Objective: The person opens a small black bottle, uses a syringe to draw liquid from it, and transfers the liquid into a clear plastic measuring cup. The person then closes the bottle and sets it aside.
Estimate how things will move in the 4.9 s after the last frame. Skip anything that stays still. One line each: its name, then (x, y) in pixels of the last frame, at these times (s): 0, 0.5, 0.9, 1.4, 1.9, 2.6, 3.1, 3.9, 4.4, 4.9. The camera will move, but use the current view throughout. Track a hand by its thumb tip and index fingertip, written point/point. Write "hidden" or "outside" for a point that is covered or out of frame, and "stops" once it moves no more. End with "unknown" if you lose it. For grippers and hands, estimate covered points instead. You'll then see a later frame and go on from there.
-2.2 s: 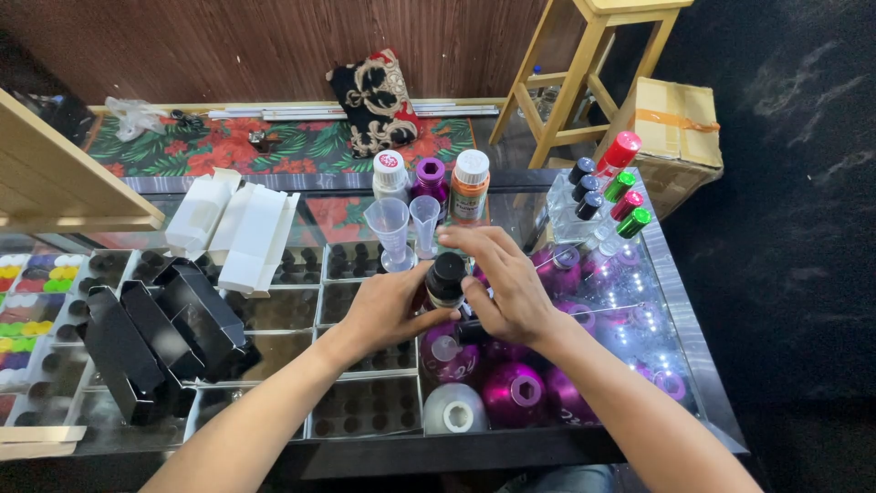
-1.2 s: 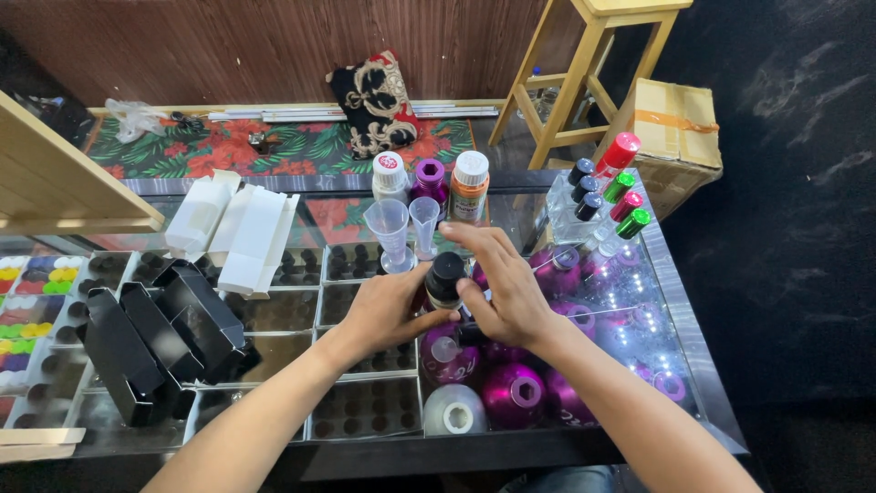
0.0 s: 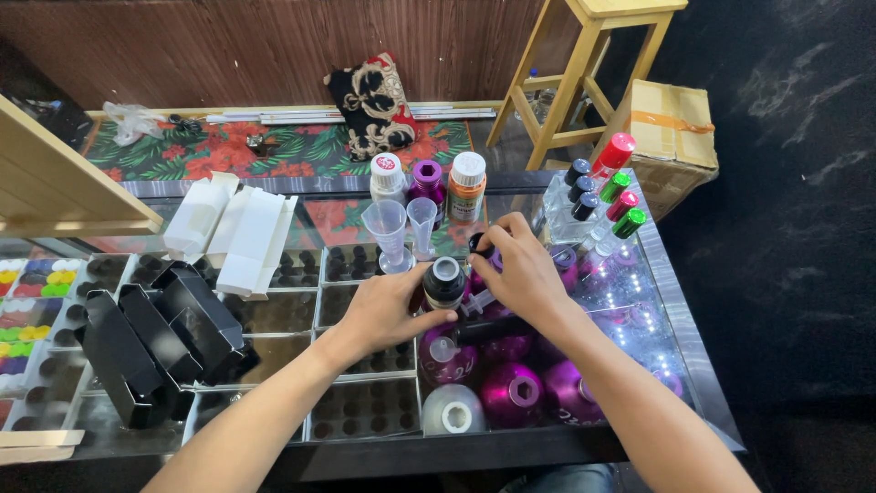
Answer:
small black bottle: (442, 286) (442, 286) (441, 293) (442, 293) (440, 298) (439, 300) (440, 299) (442, 301) (437, 307) (434, 304)
translucent inner bottle plug: (445, 268) (446, 270) (462, 272) (478, 275) hidden hidden hidden hidden hidden hidden
left hand: (453, 314)/(440, 272) (451, 317)/(440, 275) (458, 323)/(443, 275) (456, 322)/(446, 270) (455, 326)/(453, 269) (456, 327)/(454, 276) (456, 323)/(446, 275) (454, 327)/(456, 274) (457, 334)/(454, 285) (456, 337)/(455, 286)
right hand: (474, 259)/(485, 251) (428, 289)/(432, 240) (432, 276)/(436, 264) (448, 263)/(478, 265) (451, 269)/(481, 279) (450, 273)/(483, 289) (446, 268)/(487, 281) (437, 277)/(481, 279) (438, 279)/(483, 291) (444, 274)/(486, 284)

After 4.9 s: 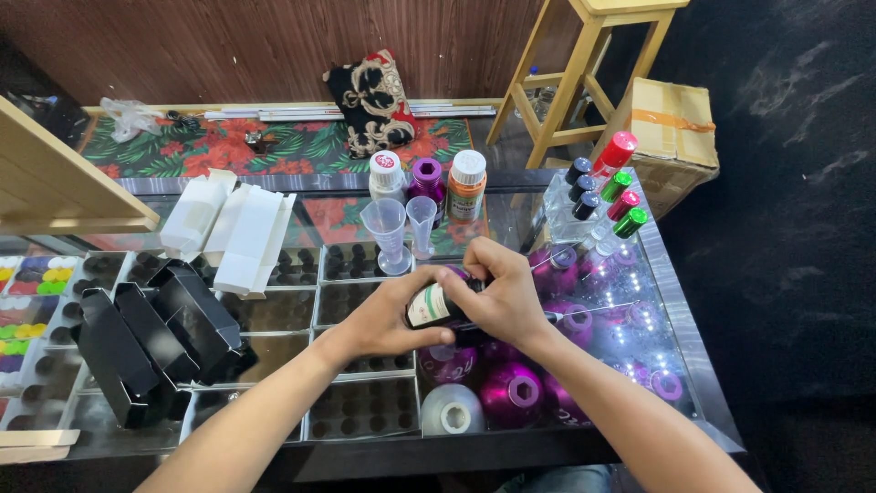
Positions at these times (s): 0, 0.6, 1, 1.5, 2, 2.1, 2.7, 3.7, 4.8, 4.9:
small black bottle: (434, 303) (433, 301) (433, 304) (431, 304) (430, 308) (431, 307) (434, 307) (436, 285) stops
translucent inner bottle plug: hidden hidden hidden hidden hidden hidden (464, 292) (481, 250) stops
clear syringe with needle: hidden hidden hidden hidden hidden hidden hidden (486, 293) (496, 238) (503, 222)
left hand: (456, 336)/(455, 284) (457, 322)/(454, 289) (452, 324)/(453, 304) (456, 326)/(459, 278) (456, 325)/(451, 314) (456, 328)/(456, 303) (450, 325)/(464, 278) (449, 312)/(441, 259) stops
right hand: (444, 272)/(486, 282) (441, 271)/(487, 287) (441, 276)/(484, 285) (439, 274)/(478, 280) (435, 287)/(481, 302) (436, 278)/(480, 294) (429, 289)/(475, 285) (478, 258)/(489, 247) (506, 236)/(489, 245) (513, 208)/(496, 234)

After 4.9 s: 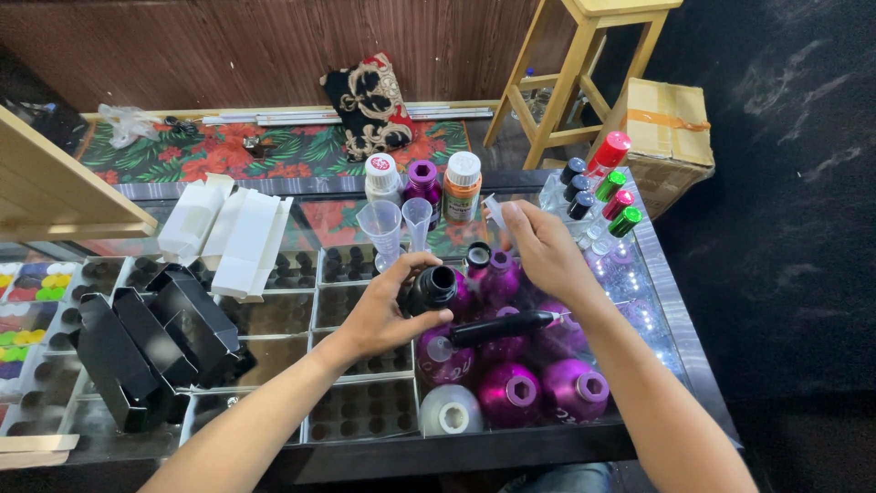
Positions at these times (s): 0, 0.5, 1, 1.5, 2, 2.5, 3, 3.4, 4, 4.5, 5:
clear syringe with needle: (500, 223) (510, 219) (545, 199) (527, 215) (519, 223) (517, 228) (519, 228) (521, 230) (521, 219) (543, 201) (545, 202)
right hand: (509, 209)/(493, 236) (534, 192)/(522, 181) (592, 182)/(564, 165) (567, 186)/(538, 177) (550, 199)/(516, 191) (550, 201)/(514, 206) (560, 198)/(515, 212) (568, 200)/(517, 216) (556, 197)/(521, 202) (555, 186)/(553, 167) (575, 184)/(562, 171)

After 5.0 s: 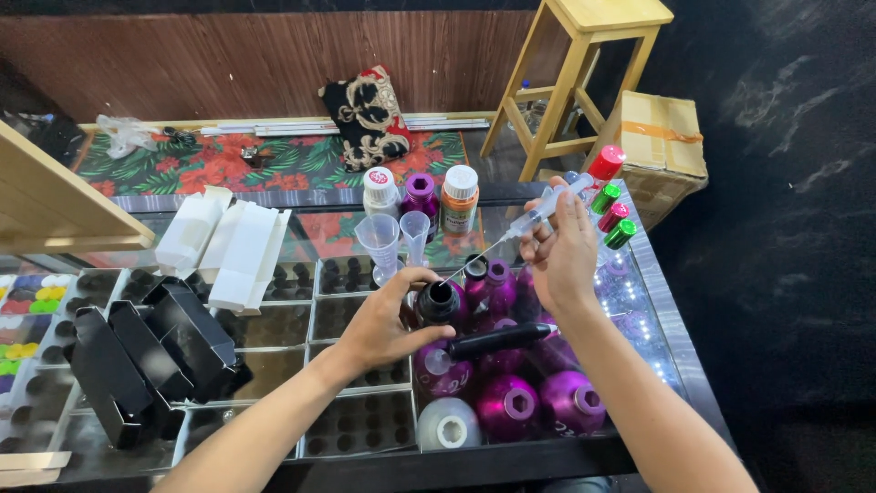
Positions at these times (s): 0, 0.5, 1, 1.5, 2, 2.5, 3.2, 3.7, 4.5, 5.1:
small black bottle: (437, 304) (449, 295) (459, 293) stops
small clear measuring cup: (415, 238) (415, 238) (415, 238) (415, 238) (415, 238) (415, 264) stops
left hand: (453, 328)/(438, 275) (447, 327)/(440, 268) (455, 323)/(442, 268) (402, 301)/(407, 284) (424, 296)/(424, 270) (429, 299)/(421, 302) (423, 295)/(411, 284) (418, 307)/(420, 285) (405, 298)/(410, 275) (406, 298)/(411, 277)
right hand: (569, 196)/(556, 183) (564, 194)/(551, 185) (562, 196)/(551, 187) (564, 195)/(551, 187) (563, 196)/(551, 188) (568, 195)/(556, 185) (563, 198)/(556, 187) (557, 197)/(615, 175) (569, 196)/(605, 171) (573, 196)/(603, 172)

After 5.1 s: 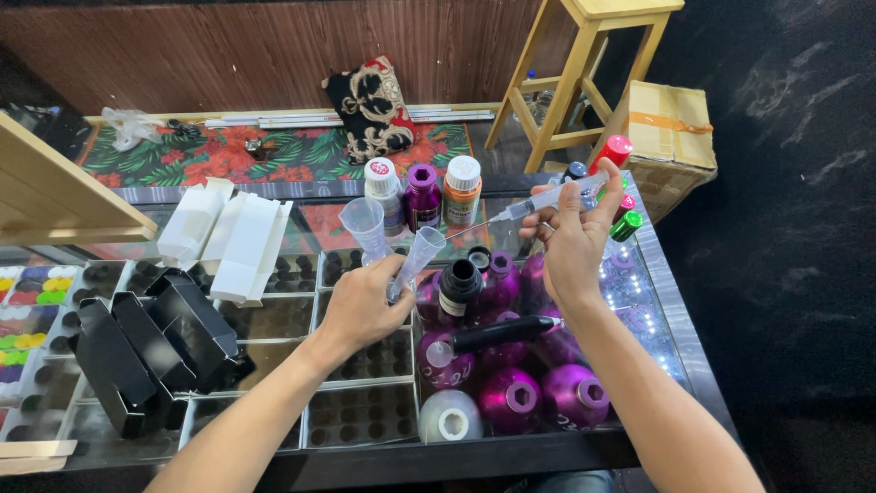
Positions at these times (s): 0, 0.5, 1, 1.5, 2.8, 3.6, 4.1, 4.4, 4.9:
left hand: (405, 289)/(411, 269) (418, 286)/(414, 269) stops

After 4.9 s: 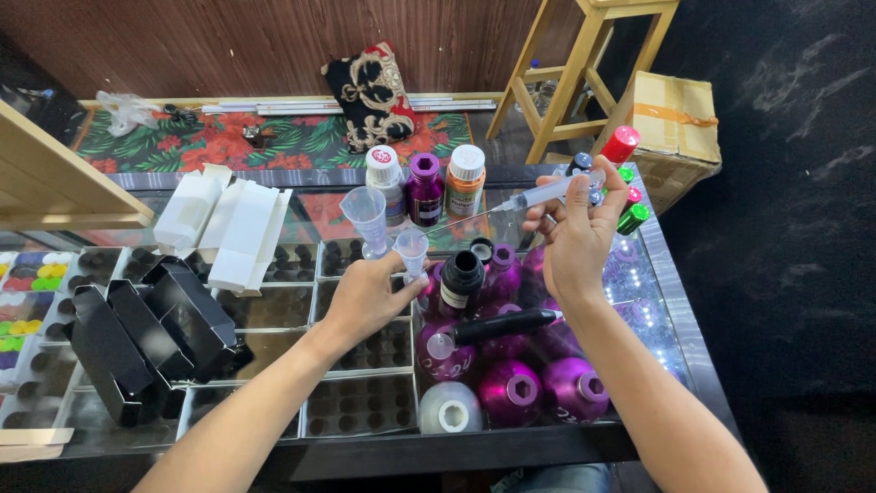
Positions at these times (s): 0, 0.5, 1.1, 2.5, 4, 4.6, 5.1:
small clear measuring cup: (412, 255) (412, 254) (412, 254) (413, 254) (412, 252) (405, 224) (405, 224)
left hand: (423, 282)/(412, 278) (422, 283)/(413, 275) (424, 283)/(415, 277) (423, 283)/(415, 277) (417, 295)/(416, 285) (449, 306)/(435, 258) (454, 309)/(440, 265)
right hand: (588, 181)/(602, 159) (588, 181)/(600, 159) (588, 180)/(598, 160) (584, 179)/(586, 161) (583, 174)/(586, 162) (584, 175)/(583, 162) (577, 175)/(577, 160)

